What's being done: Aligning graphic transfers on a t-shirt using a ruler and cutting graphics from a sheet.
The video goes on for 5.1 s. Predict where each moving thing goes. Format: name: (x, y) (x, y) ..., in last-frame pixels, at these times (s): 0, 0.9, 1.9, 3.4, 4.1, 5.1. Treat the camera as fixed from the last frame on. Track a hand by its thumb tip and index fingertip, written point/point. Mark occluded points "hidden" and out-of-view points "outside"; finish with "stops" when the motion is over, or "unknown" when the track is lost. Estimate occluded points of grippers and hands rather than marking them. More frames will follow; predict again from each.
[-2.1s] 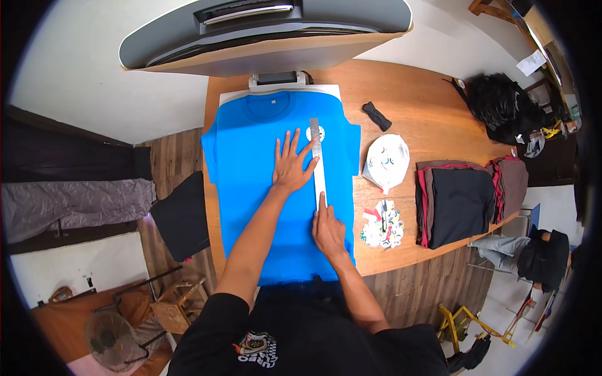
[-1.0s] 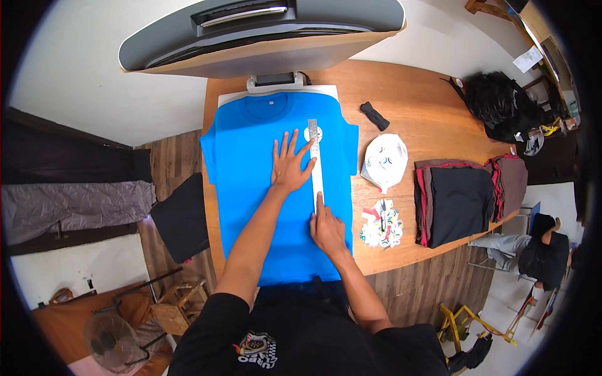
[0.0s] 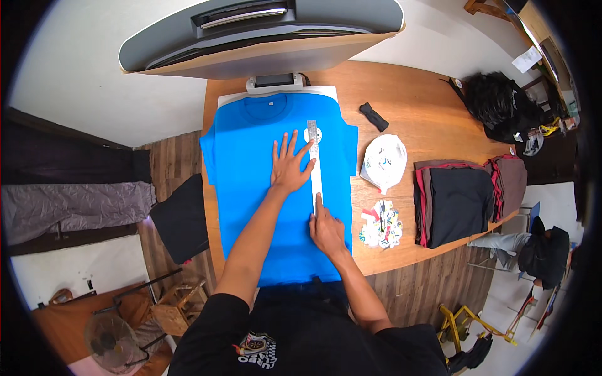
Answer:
metal ruler: (316, 166) (316, 167) (319, 166) (323, 192) (347, 155) (346, 151)
right hand: (310, 217)/(317, 195) (310, 217)/(316, 194) (316, 213)/(324, 193) (338, 232)/(339, 214) (392, 168)/(386, 158) (389, 157)/(385, 148)

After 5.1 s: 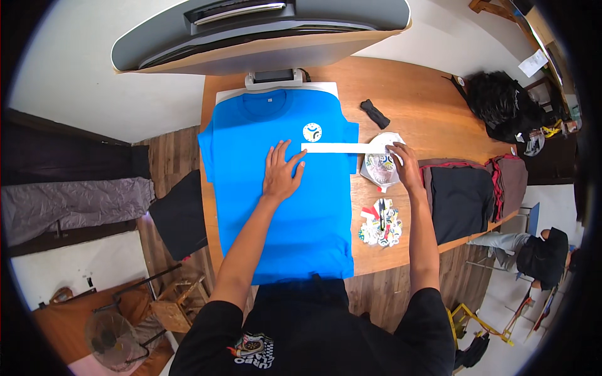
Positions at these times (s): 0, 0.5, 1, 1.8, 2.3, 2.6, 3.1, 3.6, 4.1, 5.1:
metal ruler: (346, 148) (347, 148) (346, 148) (359, 214) (361, 194) (322, 159) (314, 162) stops
left hand: (299, 160)/(302, 147) (299, 160)/(302, 147) (299, 160)/(301, 147) (314, 191)/(313, 166) (321, 213)/(326, 199) (301, 168)/(299, 149) (307, 171)/(307, 149) unknown
right hand: (389, 155)/(386, 146) (389, 154)/(386, 145) (389, 155)/(386, 145) (371, 260)/(375, 240) (357, 243)/(364, 225) (319, 206)/(326, 187) (310, 207)/(316, 189) stops

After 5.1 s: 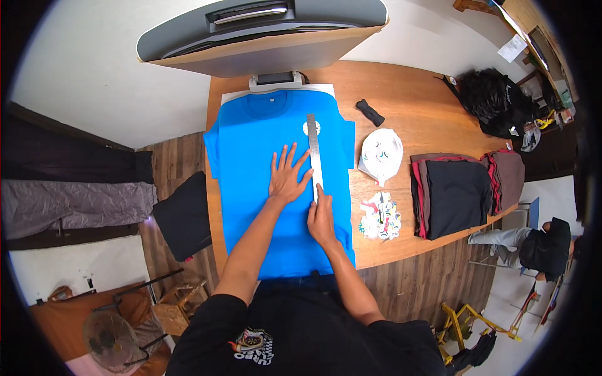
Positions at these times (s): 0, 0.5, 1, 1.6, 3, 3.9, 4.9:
metal ruler: (315, 159) (315, 160) (315, 160) (315, 160) (340, 168) (343, 146) (343, 144)

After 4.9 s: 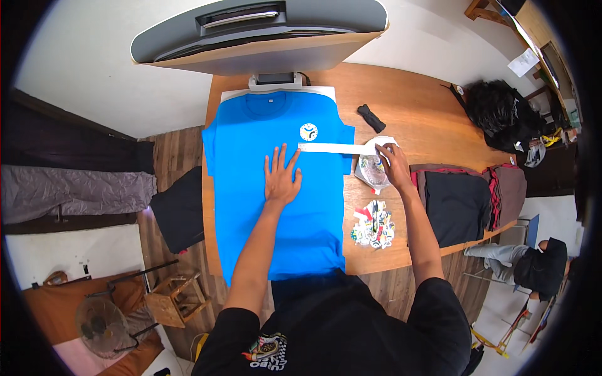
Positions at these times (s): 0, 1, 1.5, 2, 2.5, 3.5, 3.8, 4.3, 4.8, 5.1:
metal ruler: (341, 149) (340, 149) hidden hidden hidden (341, 148) (341, 151) (341, 149) (340, 189) (336, 171)

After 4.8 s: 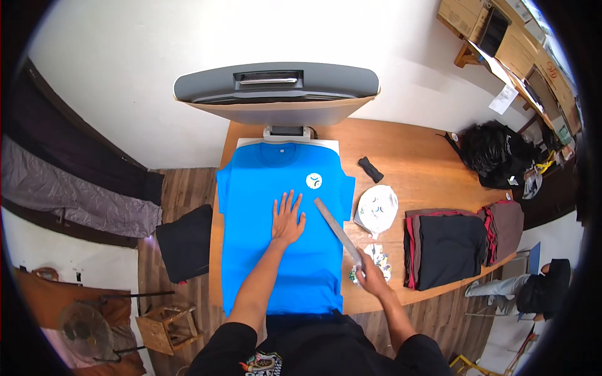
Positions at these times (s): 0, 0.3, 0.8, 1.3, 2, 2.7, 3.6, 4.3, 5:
metal ruler: (340, 233) (336, 216) (314, 201) (314, 202) stops
right hand: (354, 267)/(355, 248) (330, 258)/(339, 238) (303, 238)/(313, 220) (303, 240)/(312, 222) stops

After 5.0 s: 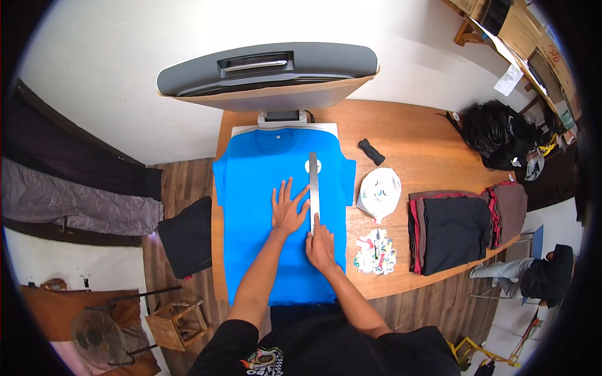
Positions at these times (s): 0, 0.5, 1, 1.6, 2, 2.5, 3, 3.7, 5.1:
metal ruler: (314, 193) (315, 192) (322, 213) (344, 191) (343, 184) (342, 181) (343, 183) (389, 249) (399, 252)
right hand: (306, 232)/(315, 212) (307, 232)/(316, 213) (334, 248)/(336, 231) (378, 206)/(376, 194) (378, 192)/(374, 182) (378, 186)/(374, 177) (379, 189)/(375, 179) (384, 278)/(392, 268) (267, 254)/(262, 237)

